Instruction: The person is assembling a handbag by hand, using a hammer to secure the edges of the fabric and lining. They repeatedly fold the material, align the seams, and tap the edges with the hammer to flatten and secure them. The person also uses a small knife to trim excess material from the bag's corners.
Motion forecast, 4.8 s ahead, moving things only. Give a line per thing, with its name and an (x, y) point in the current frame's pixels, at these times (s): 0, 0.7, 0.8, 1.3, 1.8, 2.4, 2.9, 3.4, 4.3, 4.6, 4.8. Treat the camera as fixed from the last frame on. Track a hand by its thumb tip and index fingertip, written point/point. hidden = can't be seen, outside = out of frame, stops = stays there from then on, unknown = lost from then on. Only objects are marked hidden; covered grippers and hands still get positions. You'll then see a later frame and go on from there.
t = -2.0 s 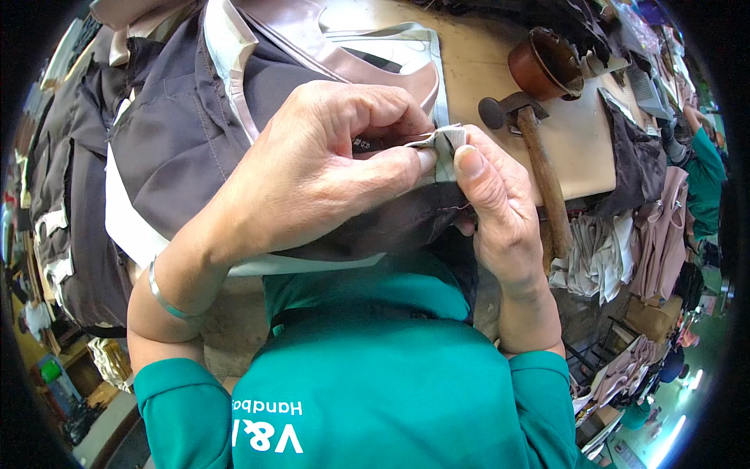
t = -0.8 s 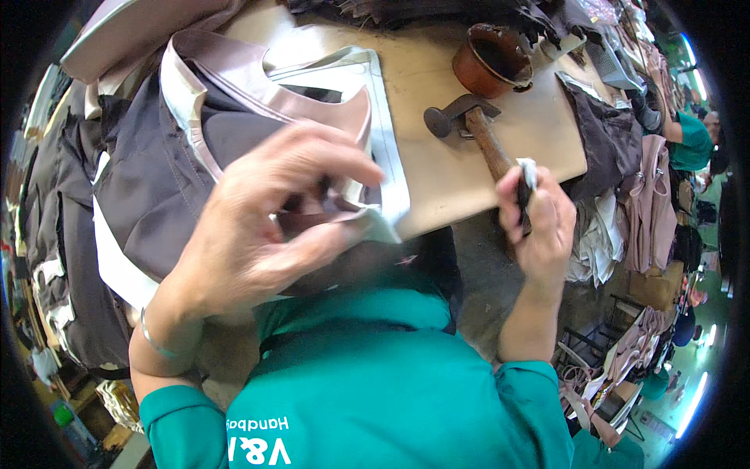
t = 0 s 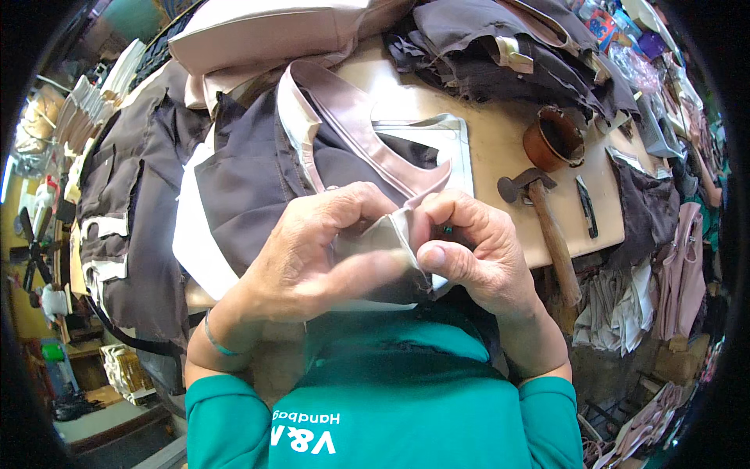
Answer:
left hand: (403, 270)/(398, 232) (382, 279)/(381, 250) (380, 281)/(381, 254) (392, 289)/(379, 252) (372, 259)/(369, 245) (372, 219)/(365, 250) (381, 259)/(370, 262) (379, 286)/(369, 274) (326, 245)/(352, 214) (353, 233)/(366, 211) (366, 252)/(367, 232)
right hand: (419, 255)/(411, 241) (410, 263)/(409, 261) (403, 271)/(408, 268) (398, 274)/(397, 263) (387, 234)/(387, 215) (390, 227)/(393, 217) (392, 238)/(397, 230) (394, 237)/(397, 231) (423, 224)/(414, 213) (417, 231)/(408, 219) (415, 238)/(407, 221)

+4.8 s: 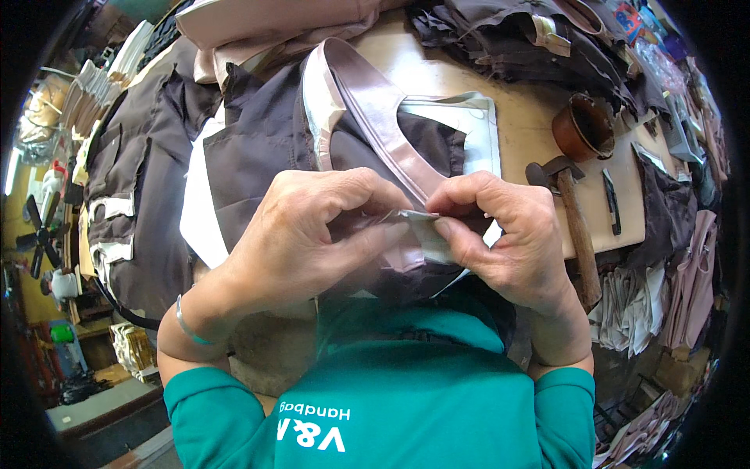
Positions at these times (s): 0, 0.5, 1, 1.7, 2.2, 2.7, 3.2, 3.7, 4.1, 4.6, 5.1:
dark brown bag lining with pink trim: (316, 162) (314, 159) (316, 167) (315, 160) (320, 159) (322, 161) (323, 165) (328, 164) (333, 165) stops
left hand: (390, 237)/(392, 214) (386, 240)/(384, 211) (376, 250)/(373, 238) (407, 227)/(398, 236) (392, 235)/(392, 244) (409, 254)/(402, 265) (413, 264)/(405, 263) (409, 269)/(401, 272) (420, 270)/(409, 271) (413, 262)/(408, 254) (421, 274)/(408, 267)
right hand: (445, 224)/(437, 205) (447, 221)/(424, 199) (444, 245)/(410, 233) (433, 247)/(413, 239) (453, 237)/(448, 220) (450, 251)/(449, 232) (434, 266)/(433, 257) (447, 255)/(446, 246) (441, 263)/(447, 251) (451, 256)/(454, 241) (445, 276)/(453, 264)

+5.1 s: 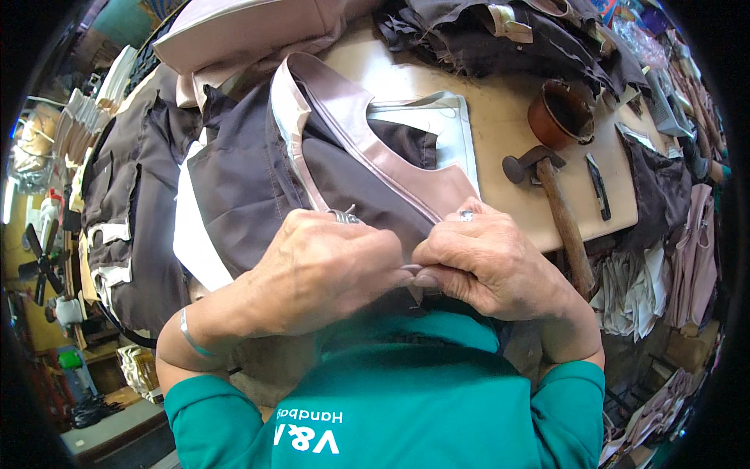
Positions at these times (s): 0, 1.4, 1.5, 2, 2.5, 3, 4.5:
dark brown bag lining with pink trim: (302, 182) (363, 161) (373, 130) (372, 166) (374, 153) (374, 154) (374, 144)
hammer with wooden handle: (559, 205) (559, 205) (559, 205) (576, 201) (568, 207) (569, 183) (564, 189)
left hand: (396, 279)/(382, 272) (417, 266)/(455, 240) (439, 225)/(469, 202) (486, 237)/(490, 217) (485, 205)/(499, 143) (481, 209)/(486, 133) (485, 206)/(480, 154)
right hand: (418, 279)/(427, 266) (502, 217)/(505, 208) (505, 219)/(505, 207) (566, 215)/(586, 184) (567, 219)/(561, 186) (571, 204)/(568, 165) (558, 206)/(567, 178)

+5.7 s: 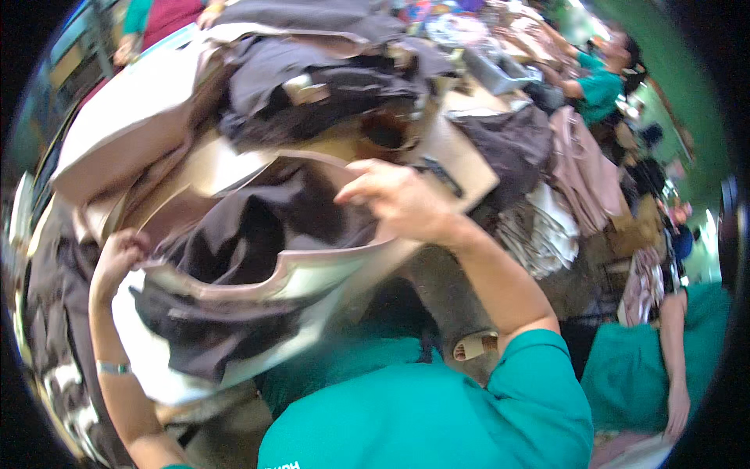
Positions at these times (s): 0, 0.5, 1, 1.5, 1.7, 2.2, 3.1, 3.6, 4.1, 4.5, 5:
dark brown bag lining with pink trim: (258, 252) (266, 219) (400, 220) (496, 256) (526, 226) hidden hidden hidden hidden hidden hidden
white inside-out bag shell: (164, 369) (164, 369) (164, 369) (164, 369) (164, 369) (164, 369) (227, 305) (217, 300) (232, 317) stops
left hand: (138, 256)/(146, 244) (113, 270)/(119, 200) (223, 186)/(273, 173) (415, 249)/(410, 179) (304, 220)/(315, 166) (224, 354)/(218, 321) (223, 353)/(215, 339) (202, 321)/(191, 284) (209, 310)/(198, 282) (179, 292)/(169, 278) (167, 275)/(162, 267)
right hand: (375, 200)/(345, 193) (478, 159)/(455, 139) (579, 178)/(575, 155) (581, 229)/(579, 226) (531, 270)/(529, 270) (371, 252)/(363, 246) (276, 297)/(254, 285) (289, 204)/(272, 188) (306, 191)/(295, 177) (316, 185)/(304, 171) (315, 182)/(304, 169)

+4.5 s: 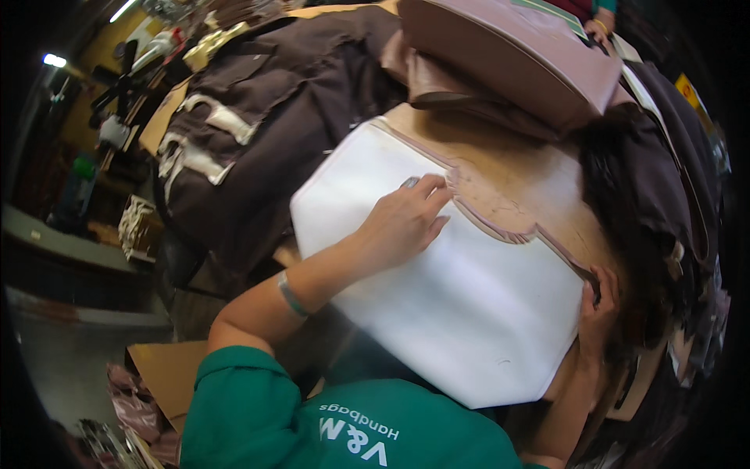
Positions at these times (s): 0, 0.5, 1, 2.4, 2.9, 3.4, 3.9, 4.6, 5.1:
white inside-out bag shell: (434, 281) (434, 281) (434, 281) (434, 281) (434, 281) (434, 281) (449, 284) (462, 290) (455, 281)
left hand: (441, 223)/(448, 204) (438, 191)/(443, 182) (415, 244)/(432, 225) (411, 229)/(423, 216) (407, 229)/(421, 216) (413, 230)/(427, 214) (517, 247)/(540, 218) (523, 256)/(534, 234) unknown

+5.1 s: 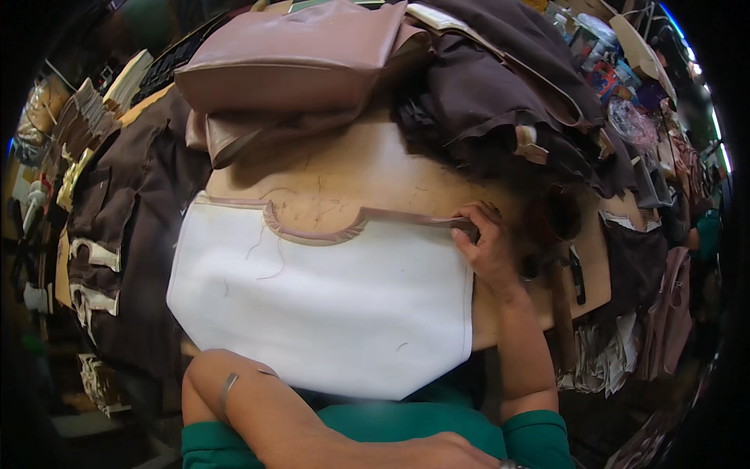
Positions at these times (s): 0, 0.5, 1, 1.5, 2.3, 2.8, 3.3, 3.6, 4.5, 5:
white inside-out bag shell: (319, 299) (318, 299) (301, 302) (301, 302) (301, 302) (301, 302) (301, 302) (293, 302) (291, 278) (297, 241)
right hand: (456, 234)/(457, 218) (451, 230)/(452, 210) (466, 228)/(461, 207) (466, 232)/(461, 209) (460, 232)/(457, 212) (460, 231)/(458, 208) (468, 226)/(463, 208) (476, 217)/(470, 202) (438, 218)/(437, 173) (448, 174)/(426, 158)

